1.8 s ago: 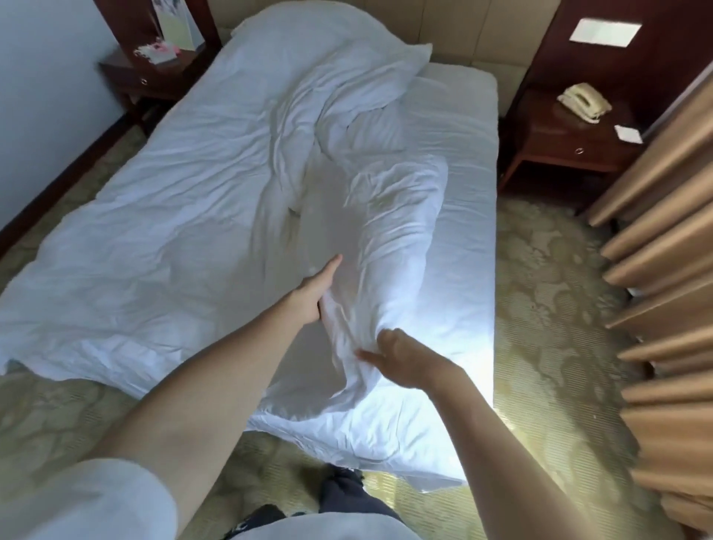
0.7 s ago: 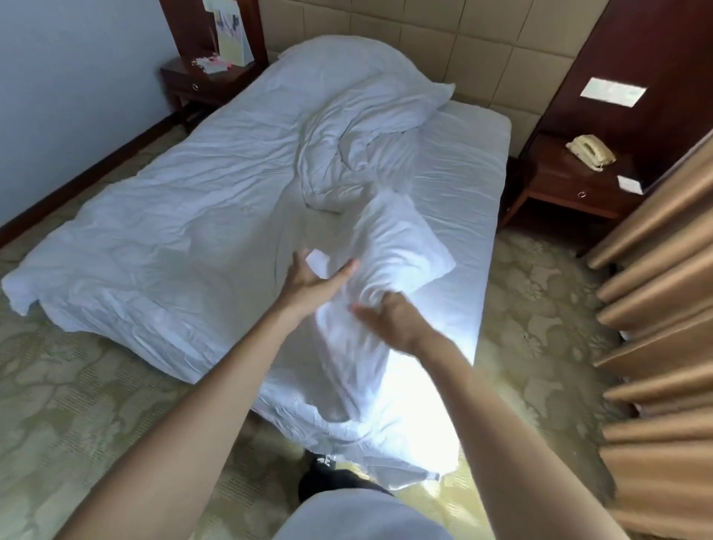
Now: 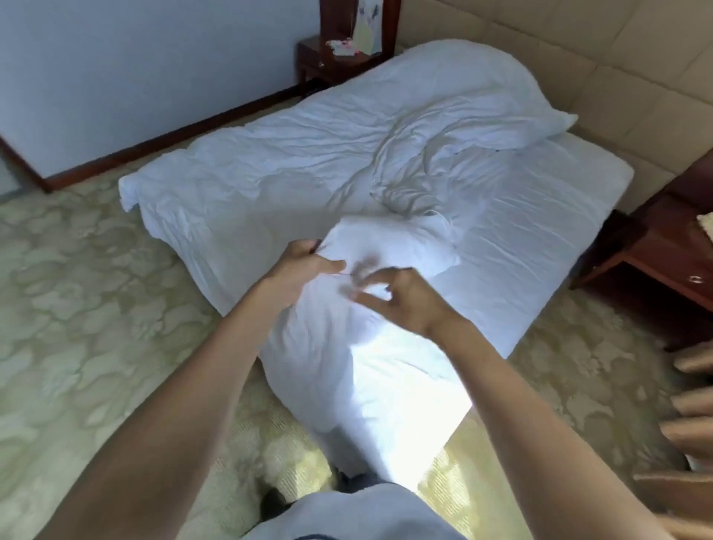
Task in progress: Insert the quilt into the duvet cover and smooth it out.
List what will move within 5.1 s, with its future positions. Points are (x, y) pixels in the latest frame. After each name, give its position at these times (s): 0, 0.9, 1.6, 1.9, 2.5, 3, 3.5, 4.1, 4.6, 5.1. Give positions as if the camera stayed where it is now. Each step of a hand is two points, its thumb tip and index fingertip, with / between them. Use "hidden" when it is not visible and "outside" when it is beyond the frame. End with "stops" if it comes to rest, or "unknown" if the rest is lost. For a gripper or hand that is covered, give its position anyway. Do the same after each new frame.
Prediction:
white quilt in duvet cover: (345, 195) (418, 213) (526, 274) (527, 257) (528, 227) (635, 297) outside (704, 340) (375, 217) (375, 217)
left hand: (344, 270)/(344, 260) (413, 374)/(370, 325) (508, 470)/(501, 461) (541, 485)/(460, 442) (396, 394)/(375, 370) outside outside outside outside (668, 452)/(651, 458)
right hand: (347, 295)/(357, 293) (398, 355)/(372, 343) (509, 446)/(484, 405) (523, 430)/(497, 396) (475, 303)/(462, 283) (600, 476)/(604, 451) (706, 476)/(689, 461) outside (690, 513)/(694, 514) (710, 387)/(702, 390)

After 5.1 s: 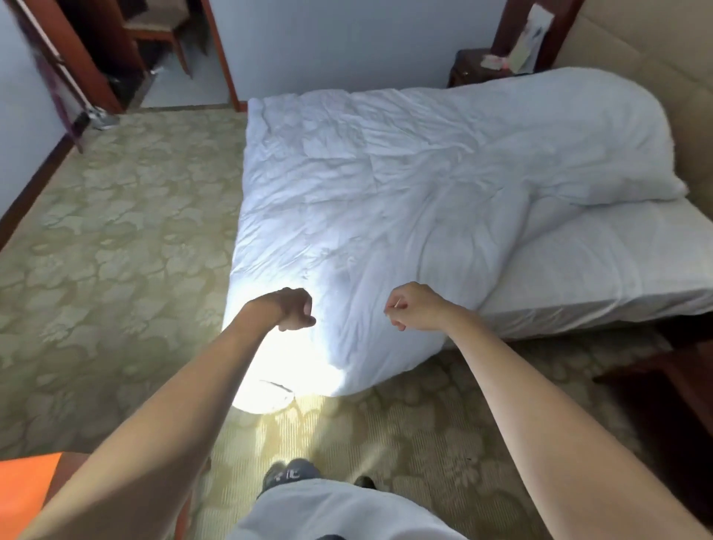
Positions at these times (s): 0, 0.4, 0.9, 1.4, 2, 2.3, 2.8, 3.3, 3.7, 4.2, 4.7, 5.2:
white quilt in duvet cover: (412, 195) (412, 195) (412, 195) (412, 195) (412, 195) (412, 195) (412, 195) (426, 195) (445, 184) (505, 196) (522, 210) (466, 203)
left hand: (312, 319)/(305, 322) (397, 288)/(391, 293) (460, 218)/(456, 224) (481, 185)/(477, 191) (494, 168)/(492, 173) (475, 182)/(475, 185) (452, 208)/(425, 205) (500, 205)/(489, 208) (528, 215)/(507, 221) (651, 293)/(637, 289) (710, 324)/(686, 313) (712, 294)/(701, 294)
right hand: (388, 309)/(389, 315) (468, 292)/(468, 298) (517, 218)/(517, 224) (539, 181)/(541, 185) (532, 160)/(534, 163) (505, 174)/(502, 178) (475, 185)/(462, 185) (502, 189)/(479, 187) (558, 195)/(552, 188) (711, 266)/(708, 257) outside outside

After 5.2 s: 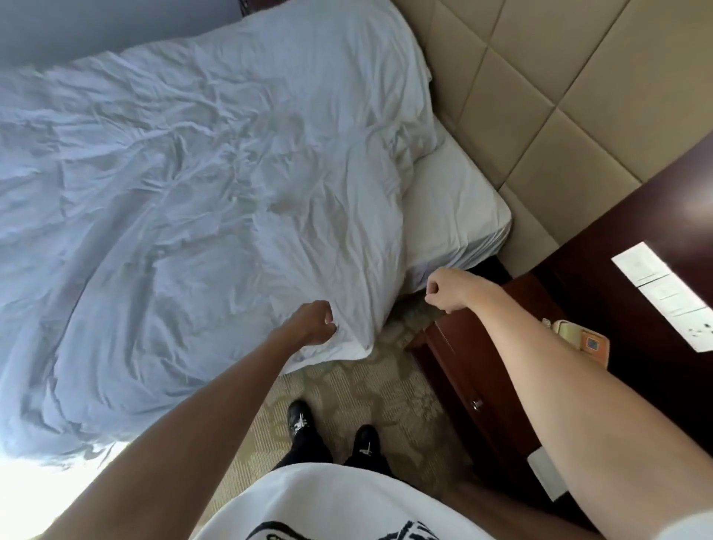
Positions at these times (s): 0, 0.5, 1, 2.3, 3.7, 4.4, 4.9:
white quilt in duvet cover: (217, 200) (217, 200) (217, 200) (322, 165) (393, 181) (365, 160) (302, 162)
left hand: (330, 324)/(329, 320) (331, 279)/(330, 279) (309, 243)/(293, 239) (520, 201)/(517, 216) (510, 237)/(521, 241) (537, 239)/(519, 215) (519, 187)/(506, 185)
right hand: (429, 295)/(432, 304) (419, 253)/(421, 258) (341, 221)/(342, 224) (504, 205)/(525, 195) (519, 239)/(528, 237) (552, 216)/(543, 216) (536, 157)/(535, 157)

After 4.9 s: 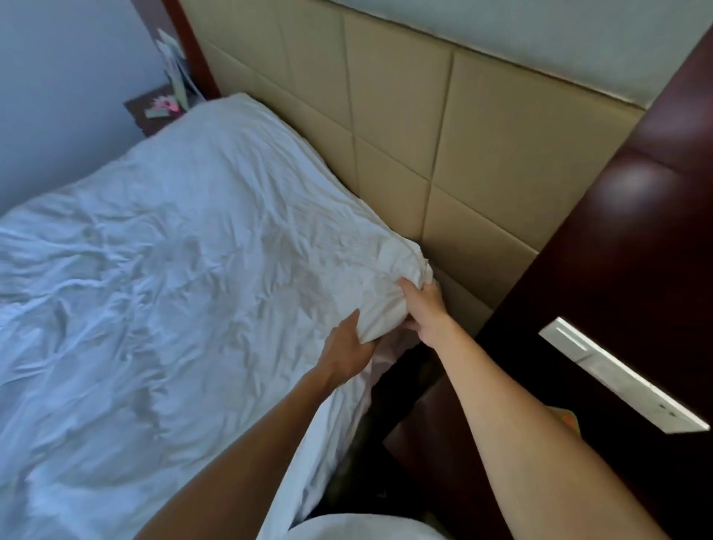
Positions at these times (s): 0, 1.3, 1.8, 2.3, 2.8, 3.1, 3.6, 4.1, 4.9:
white quilt in duvet cover: (184, 306) outside outside outside (74, 270) (134, 210) (160, 199) (144, 320) (144, 320)
left hand: (384, 328)/(376, 317) (122, 282)/(137, 259) (98, 312)/(102, 300) (80, 307)/(94, 293) (103, 169)/(84, 203) (111, 102)/(115, 140) (132, 105)/(144, 138) (169, 194)/(162, 196) (76, 394)/(78, 400)
right hand: (400, 278)/(401, 274) (137, 359)/(166, 263) (136, 232)/(132, 237) (187, 202)/(173, 202) (234, 160)/(252, 154) (263, 84)/(249, 86) (240, 56)/(233, 64) (263, 149)/(255, 151) (149, 282)/(147, 290)

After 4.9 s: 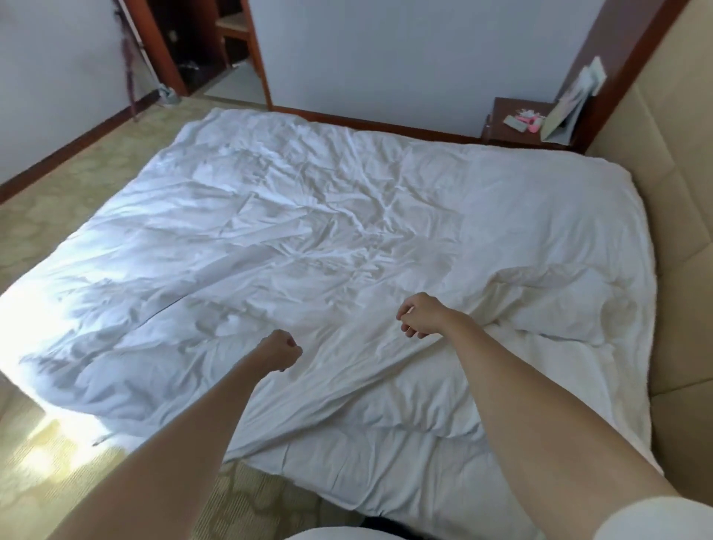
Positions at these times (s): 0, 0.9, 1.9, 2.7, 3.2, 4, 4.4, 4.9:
white quilt in duvet cover: (351, 256) (351, 256) (351, 256) (351, 256) (212, 279) (183, 286) (196, 237) (220, 237)
left hand: (295, 351)/(292, 358) (43, 487)/(44, 492) outside outside (18, 374)/(22, 373) outside outside outside
right hand: (408, 317)/(401, 322) (159, 412)/(161, 418) outside outside outside/(7, 326) outside outside outside

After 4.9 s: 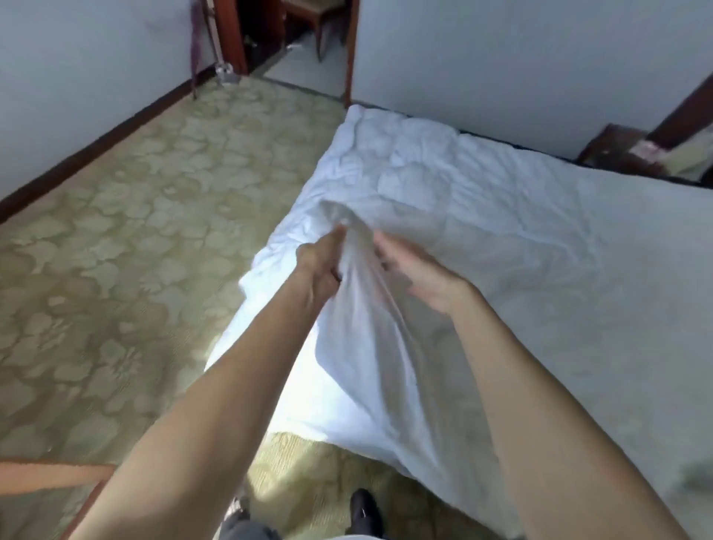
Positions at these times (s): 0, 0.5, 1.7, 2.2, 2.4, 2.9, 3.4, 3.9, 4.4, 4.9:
white quilt in duvet cover: (490, 273) (440, 244) (320, 109) (325, 75) (345, 75) (411, 92) (477, 241) stops
left hand: (347, 228)/(340, 236) (376, 219)/(361, 183) (245, 141)/(250, 158) (261, 92)/(268, 112) (292, 82)/(294, 105) (343, 90)/(344, 105) (329, 95)/(326, 98) (329, 45)/(326, 51) (359, 22)/(357, 27) (408, 20)/(406, 24)
right hand: (368, 239)/(368, 240) (369, 244)/(368, 268) (309, 158)/(322, 216) (320, 129)/(331, 141) (342, 121)/(335, 119) (380, 111)/(394, 127) (351, 114)/(365, 124) (341, 61)/(345, 59) (370, 35)/(370, 40) (409, 39)/(410, 47)

